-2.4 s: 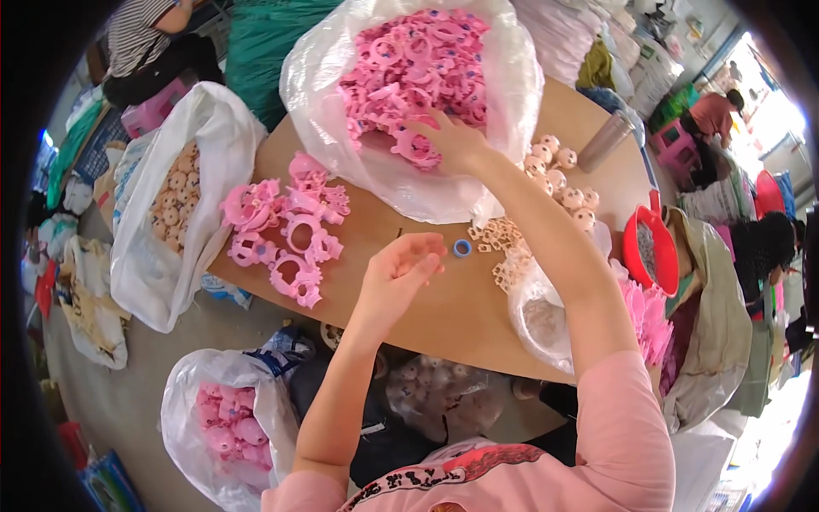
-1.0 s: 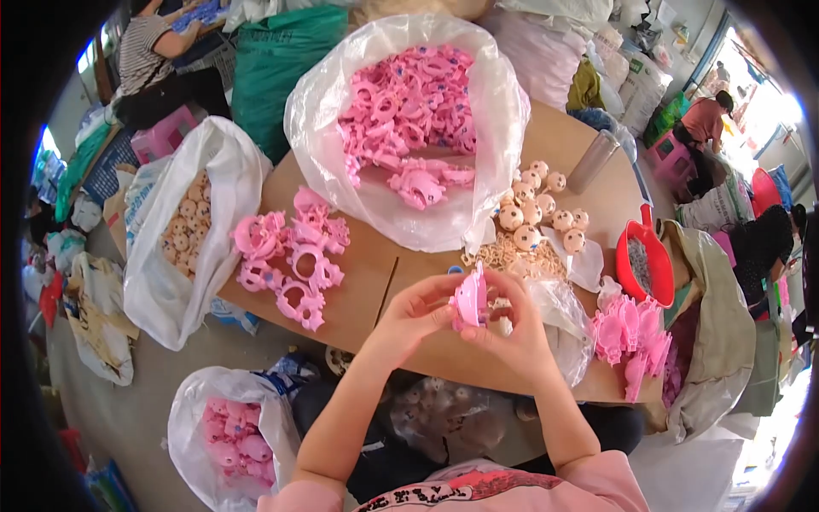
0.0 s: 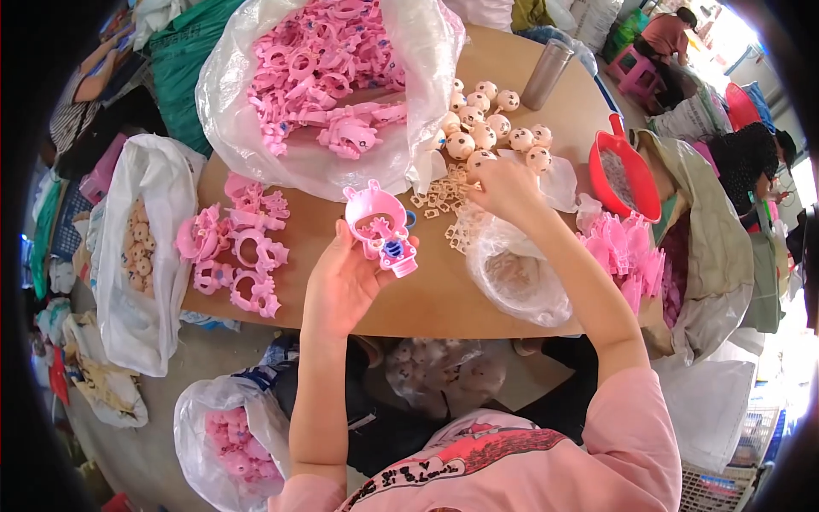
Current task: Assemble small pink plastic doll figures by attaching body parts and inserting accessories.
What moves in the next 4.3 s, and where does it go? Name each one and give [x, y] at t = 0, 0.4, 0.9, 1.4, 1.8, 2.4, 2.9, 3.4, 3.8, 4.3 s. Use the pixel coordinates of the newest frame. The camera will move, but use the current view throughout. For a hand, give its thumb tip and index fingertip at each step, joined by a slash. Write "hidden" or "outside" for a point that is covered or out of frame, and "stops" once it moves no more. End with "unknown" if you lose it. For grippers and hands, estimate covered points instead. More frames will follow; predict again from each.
pink doll front shell: [381, 228] [384, 236] [406, 243] [411, 246] [411, 245] [402, 249] [388, 243] [388, 235] [371, 232] [369, 242]
small beige plastic link: hidden hidden [463, 185] [424, 265] [423, 268] [418, 270] hidden hidden hidden hidden
beige doll head with painted faces: [480, 161] [480, 161] [480, 161] [480, 161] [480, 161] [486, 162] [593, 259] [563, 296] [541, 263] [535, 286]
left hand: [336, 220]/[385, 213] [341, 224]/[387, 218] [364, 227]/[409, 226] [368, 230]/[412, 231] [377, 239]/[412, 224] [368, 243]/[398, 218] [357, 239]/[390, 224] [356, 230]/[386, 221] [335, 230]/[372, 217] [332, 239]/[371, 222]
right hand: [472, 190]/[474, 185] [469, 185]/[470, 180] [471, 189]/[467, 178] [441, 265]/[435, 253] [442, 279]/[429, 263] [469, 166]/[482, 132] [600, 270]/[608, 243] [564, 308]/[575, 288] [542, 280]/[566, 249] [537, 299]/[548, 272]

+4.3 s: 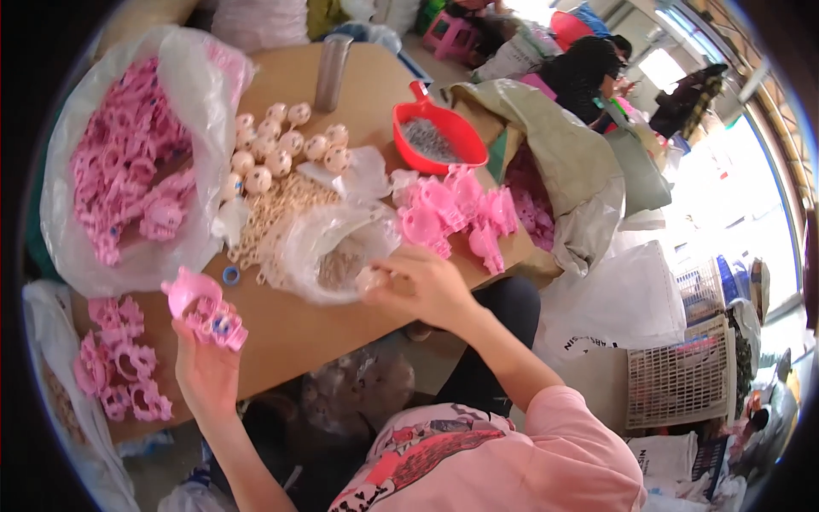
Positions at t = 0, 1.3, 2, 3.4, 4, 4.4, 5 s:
pink doll front shell: [203, 308] [221, 298] [246, 303] [289, 328] [289, 326] [291, 320] [270, 318]
beige doll head with painted faces: [374, 280] [369, 274] [382, 283] [327, 273] [328, 276] [323, 281] [341, 262]
left hand: [172, 320]/[199, 289] [189, 309]/[217, 282] [221, 309]/[241, 280] [294, 356]/[283, 290] [301, 355]/[288, 289] [313, 351]/[288, 288] [229, 326]/[267, 290]
right hand: [379, 292]/[381, 262] [385, 279]/[370, 250] [395, 291]/[383, 260] [338, 272]/[338, 239] [335, 275]/[337, 244] [331, 275]/[335, 248] [359, 278]/[341, 216]

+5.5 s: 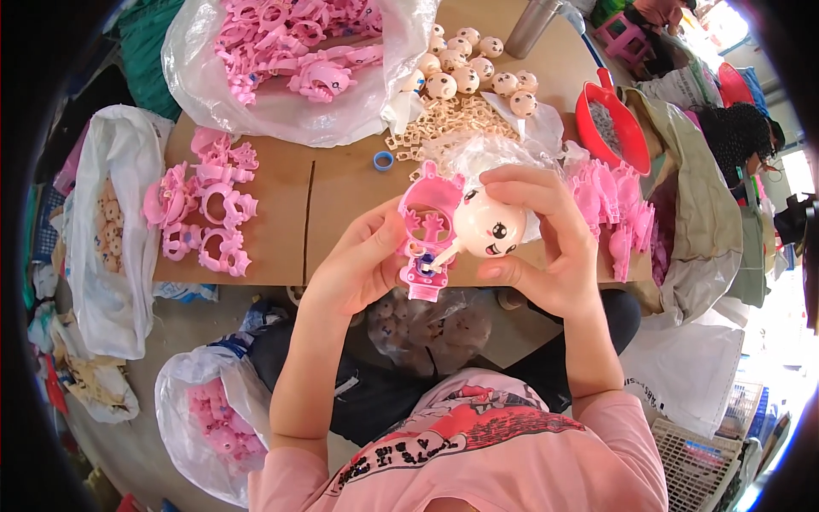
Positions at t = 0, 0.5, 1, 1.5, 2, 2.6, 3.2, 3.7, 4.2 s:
pink doll front shell: [429, 230] [427, 234] [422, 233] [425, 236] [427, 232] [426, 232] [439, 249] [445, 265] [440, 278]
beige doll head with painted faces: [489, 223] [464, 220] [459, 208] [452, 204] [461, 197] [456, 199] [449, 220] [455, 251] [449, 270]
left hand: [390, 211]/[435, 197] [393, 209]/[435, 200] [384, 199]/[433, 208] [388, 192]/[442, 208] [390, 193]/[445, 211] [392, 194]/[446, 212] [414, 220]/[443, 201] [434, 303]/[457, 213] [431, 320]/[449, 228]
right hand: [476, 275]/[493, 189] [464, 260]/[463, 186] [459, 252]/[452, 173] [456, 259]/[449, 168] [466, 253]/[458, 156] [463, 256]/[454, 159] [460, 257]/[437, 180] [508, 291]/[508, 191] [485, 311]/[495, 223]

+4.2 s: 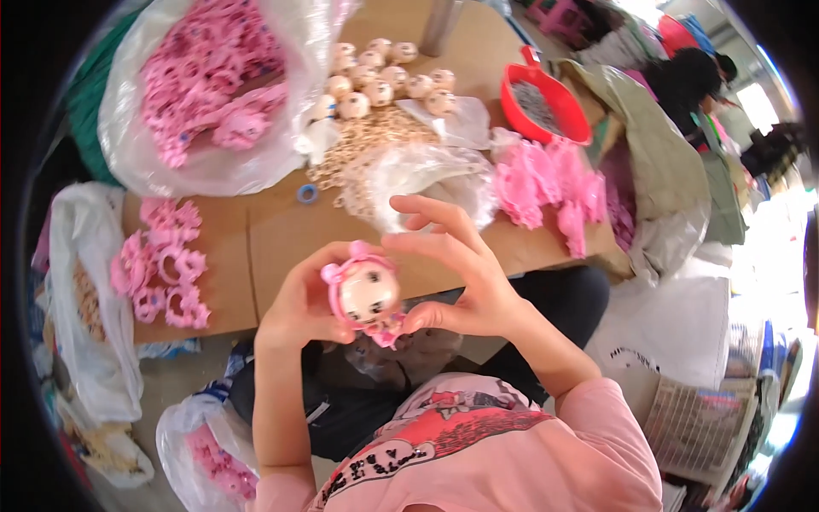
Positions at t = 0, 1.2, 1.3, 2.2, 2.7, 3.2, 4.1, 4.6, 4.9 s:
pink doll front shell: [361, 301] [408, 286] [403, 286] [340, 253] [337, 254] [363, 296] [367, 298] [366, 284] [366, 287]
beige doll head with painted faces: [369, 292] [400, 269] [394, 269] [329, 234] [330, 244] [349, 274] hidden hidden hidden
pink doll back shell: [518, 195] [538, 195] [513, 196] [351, 206] [340, 224] [357, 245] [362, 265] [360, 250] [359, 253]
left hand: [357, 344]/[366, 250] [410, 314]/[379, 242] [407, 313]/[375, 240] [348, 269]/[313, 215] [349, 269]/[319, 220] [337, 330]/[288, 191] [359, 325]/[332, 226] [359, 308]/[328, 211] [357, 309]/[330, 220]
right hand: [407, 326]/[396, 239] [557, 242]/[555, 220] [540, 245]/[539, 220] [409, 254]/[401, 222] [389, 272]/[386, 238] [401, 292]/[410, 251] [404, 303]/[414, 251] [408, 284]/[413, 238] [408, 286]/[413, 243]

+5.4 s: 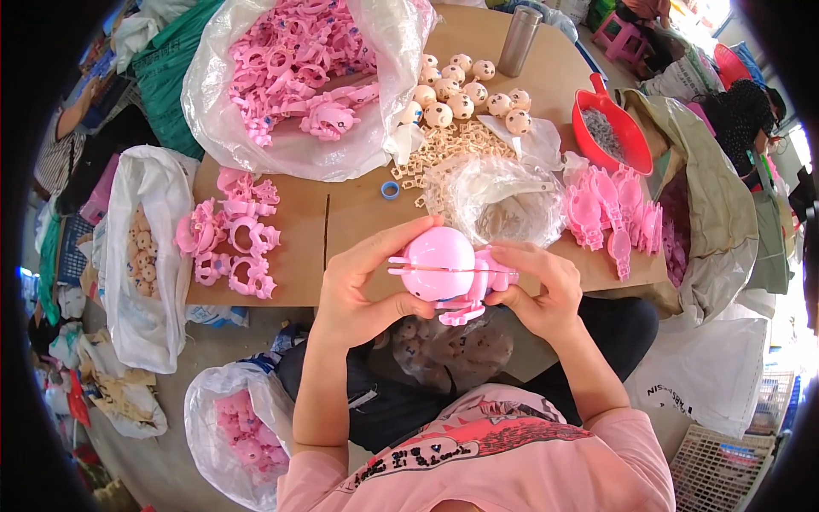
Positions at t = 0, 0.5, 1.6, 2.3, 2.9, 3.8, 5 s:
pink doll front shell: [448, 283] [449, 291] [446, 296] [438, 308] [443, 289] [486, 238] [441, 260]
pink doll back shell: [447, 251] [447, 259] [444, 265] [436, 273] [441, 260] [476, 196] [436, 227]
left hand: [438, 313]/[429, 222] [436, 322]/[429, 232] [439, 325]/[433, 235] [425, 335]/[416, 236] [436, 317]/[422, 232] [408, 266]/[404, 191] [433, 277]/[420, 217]
right hand: [480, 304]/[495, 254] [481, 313]/[497, 259] [478, 310]/[489, 264] [471, 330]/[482, 269] [483, 307]/[483, 251] [500, 245]/[482, 192] [457, 284]/[453, 201]

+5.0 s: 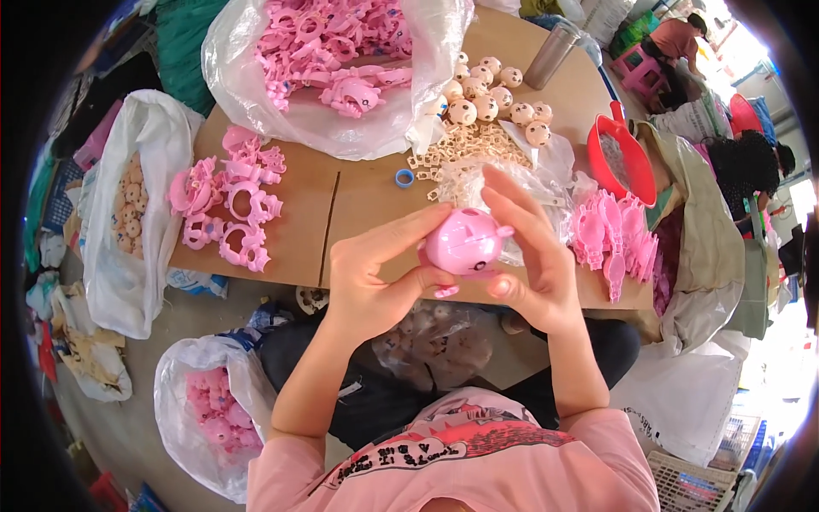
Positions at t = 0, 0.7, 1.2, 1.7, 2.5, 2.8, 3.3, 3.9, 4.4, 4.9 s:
pink doll front shell: [461, 256] [456, 274] [473, 283] [421, 218] [435, 221] [437, 223] [442, 212] [225, 425] hidden hidden
beige doll head with painted faces: hidden hidden hidden [421, 222] [437, 221] [438, 227] [442, 211] hidden hidden hidden
pink doll back shell: [461, 223] [453, 249] [471, 249] [428, 175] hidden hidden hidden [217, 420] hidden hidden
pink doll front shell: [351, 95] [351, 95] [351, 95] [351, 95] [351, 95] [351, 95] [351, 95] [351, 95] [341, 88] [388, 149]
left hand: [448, 273]/[448, 210] [449, 292]/[456, 230] [451, 304]/[458, 232] [399, 229]/[403, 193] [409, 233]/[411, 191] [412, 238]/[418, 201] [403, 213]/[416, 185] [401, 185]/[408, 175] [370, 179]/[373, 164] [352, 174]/[406, 164]
right hand: [481, 283]/[486, 200] [472, 300]/[471, 251] [500, 294]/[510, 262] [511, 236]/[484, 180] [452, 257]/[438, 245] [457, 257]/[448, 247] [463, 247]/[448, 239] [243, 417]/[235, 402] [333, 96]/[346, 66] [416, 157]/[394, 118]

